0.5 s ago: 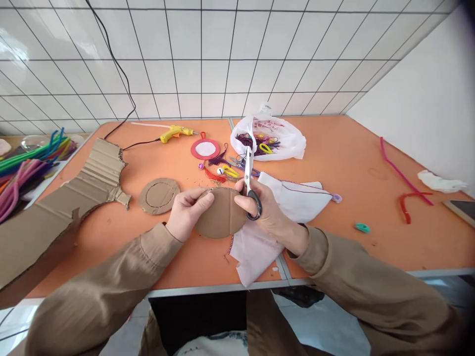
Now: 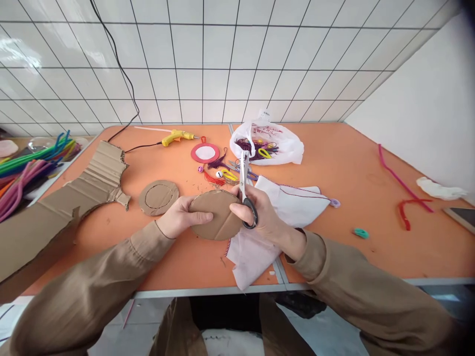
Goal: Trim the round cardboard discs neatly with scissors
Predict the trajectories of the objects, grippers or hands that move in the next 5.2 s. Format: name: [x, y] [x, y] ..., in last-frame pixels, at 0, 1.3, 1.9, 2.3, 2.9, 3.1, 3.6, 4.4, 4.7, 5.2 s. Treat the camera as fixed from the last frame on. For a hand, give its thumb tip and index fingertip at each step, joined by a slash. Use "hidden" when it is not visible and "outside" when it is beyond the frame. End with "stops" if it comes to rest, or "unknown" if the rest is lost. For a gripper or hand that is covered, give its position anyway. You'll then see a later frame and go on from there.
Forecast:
large plain cardboard disc: [216, 215] [210, 204] [193, 208] [190, 207] [194, 212] [196, 213] [195, 215] [194, 223] [194, 224] [190, 226]
black-handled scissors: [244, 194] [243, 200] [238, 202] [226, 205] [226, 213] [226, 214] [228, 216] [227, 216] stops
left hand: [218, 217]/[221, 202] [207, 204]/[206, 194] [192, 206]/[192, 198] [189, 207]/[193, 197] [194, 213]/[199, 204] [193, 215]/[198, 208] [194, 216]/[198, 209] [199, 210]/[200, 208] stops
right hand: [231, 204]/[235, 200] [226, 211]/[230, 203] [227, 216]/[217, 189] [218, 225]/[209, 195] [220, 236]/[231, 222] [220, 235]/[233, 223] [218, 234]/[238, 226] [218, 240]/[231, 231] [217, 241]/[229, 232] [215, 242]/[230, 235]

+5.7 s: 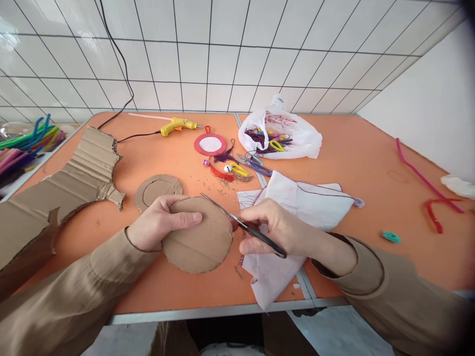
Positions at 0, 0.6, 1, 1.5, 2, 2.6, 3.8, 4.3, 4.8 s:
large plain cardboard disc: [197, 234] [200, 241] [197, 244] [201, 249] [198, 253] [200, 246] [197, 253] [199, 255] [200, 258]
black-handled scissors: [241, 223] [241, 227] [241, 228] [241, 232] [242, 233] [245, 234] [242, 235] [241, 239] [242, 239]
left hand: [208, 216]/[210, 213] [211, 222]/[212, 218] [211, 228]/[214, 221] [217, 235]/[219, 228] [214, 238]/[218, 232] [214, 236]/[219, 227] [211, 240]/[215, 233] [213, 247]/[218, 236] [213, 249]/[218, 241]
right hand: [233, 256]/[239, 243] [233, 259]/[251, 246] [234, 259]/[254, 248] [236, 269]/[250, 249] [237, 264]/[258, 250] [245, 276]/[247, 249] [237, 268]/[257, 254] [235, 273]/[261, 246] [237, 270]/[259, 254]

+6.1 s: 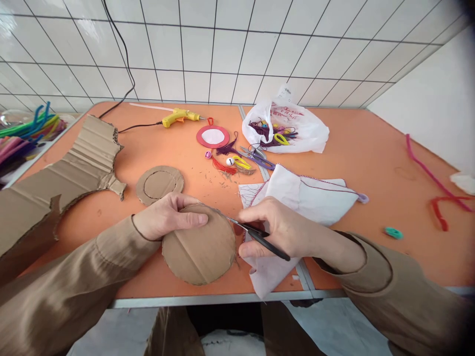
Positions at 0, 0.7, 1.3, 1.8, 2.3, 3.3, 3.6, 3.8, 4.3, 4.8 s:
left hand: [215, 221]/[215, 220] [213, 218]/[213, 219] [210, 215]/[212, 211] [213, 215]/[218, 214] [213, 218]/[217, 217] [215, 222]/[219, 219] [214, 224]/[216, 222] [214, 230]/[218, 227] [216, 233]/[218, 229] [214, 219]/[217, 218]
right hand: [236, 255]/[259, 242] [237, 264]/[254, 245] [236, 258]/[254, 241] [239, 261]/[250, 241] [236, 262]/[259, 242] [237, 262]/[250, 250] [236, 264]/[253, 249] [235, 268]/[246, 249] [236, 268]/[261, 247] [234, 255]/[256, 242]

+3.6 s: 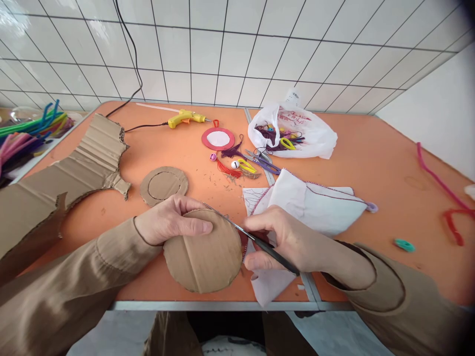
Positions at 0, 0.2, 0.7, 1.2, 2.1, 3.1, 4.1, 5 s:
right hand: [241, 271]/[259, 256] [240, 276]/[252, 255] [241, 275]/[267, 255] [239, 261]/[262, 248] [241, 268]/[266, 256] [241, 268]/[258, 254] [242, 264]/[255, 257] [237, 273]/[257, 253]

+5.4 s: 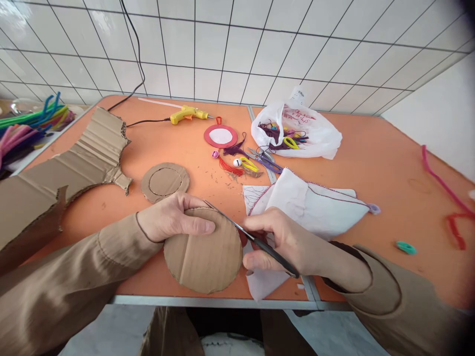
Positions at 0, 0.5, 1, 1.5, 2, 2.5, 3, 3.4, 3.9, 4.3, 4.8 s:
large plain cardboard disc: [203, 250] [205, 228] [203, 239] [201, 240] [201, 242] [201, 241] [199, 242] [200, 244] [198, 246] [196, 247] [173, 177]
black-handled scissors: [248, 235] [248, 222] [249, 229] [248, 228] [251, 234] [245, 230] [245, 229] [241, 230] [242, 231] [249, 225] [257, 213]
left hand: [221, 229]/[221, 227] [216, 208]/[216, 208] [218, 222]/[220, 217] [217, 221]/[219, 213] [218, 225]/[222, 218] [217, 225]/[219, 217] [214, 225]/[218, 219] [217, 236]/[225, 225] [215, 232]/[219, 226] [216, 235]/[209, 235] [166, 150]/[176, 153]
right hand: [237, 273]/[261, 255] [231, 249]/[259, 235] [240, 265]/[255, 248] [239, 259]/[264, 244] [237, 266]/[257, 249] [234, 256]/[265, 243] [238, 254]/[271, 241] [234, 255]/[261, 241] [236, 252]/[267, 243] [233, 251]/[245, 235] [293, 252]/[233, 229]

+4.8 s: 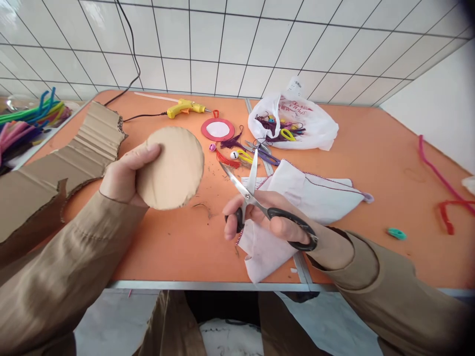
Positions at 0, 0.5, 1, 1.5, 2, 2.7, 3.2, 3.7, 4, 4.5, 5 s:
large plain cardboard disc: [170, 168] [181, 173] [205, 203] [211, 189] [217, 174] [210, 182] [209, 182] [187, 154] [195, 166] [216, 156] [224, 156]
black-handled scissors: [250, 199] [255, 156] [245, 184] [256, 179] [257, 178] [249, 191] [250, 192] [243, 180] [243, 179] [257, 168] [264, 168]
left hand: [162, 142]/[172, 145] [178, 150]/[178, 153] [210, 184]/[201, 190] [214, 193]/[208, 194] [199, 169]/[206, 183] [207, 193]/[202, 193] [207, 189]/[204, 197] [187, 165]/[184, 167] [197, 173]/[192, 178] [215, 183]/[209, 204] [202, 168]/[202, 195]
right hand: [282, 231]/[228, 216] [255, 163]/[227, 164] [225, 198]/[231, 189] [235, 188]/[248, 190] [238, 187]/[254, 191] [229, 197]/[235, 197] [230, 200]/[238, 201] [227, 198]/[226, 189] [222, 189]/[226, 188] [233, 176]/[238, 180] [241, 176]/[243, 182]

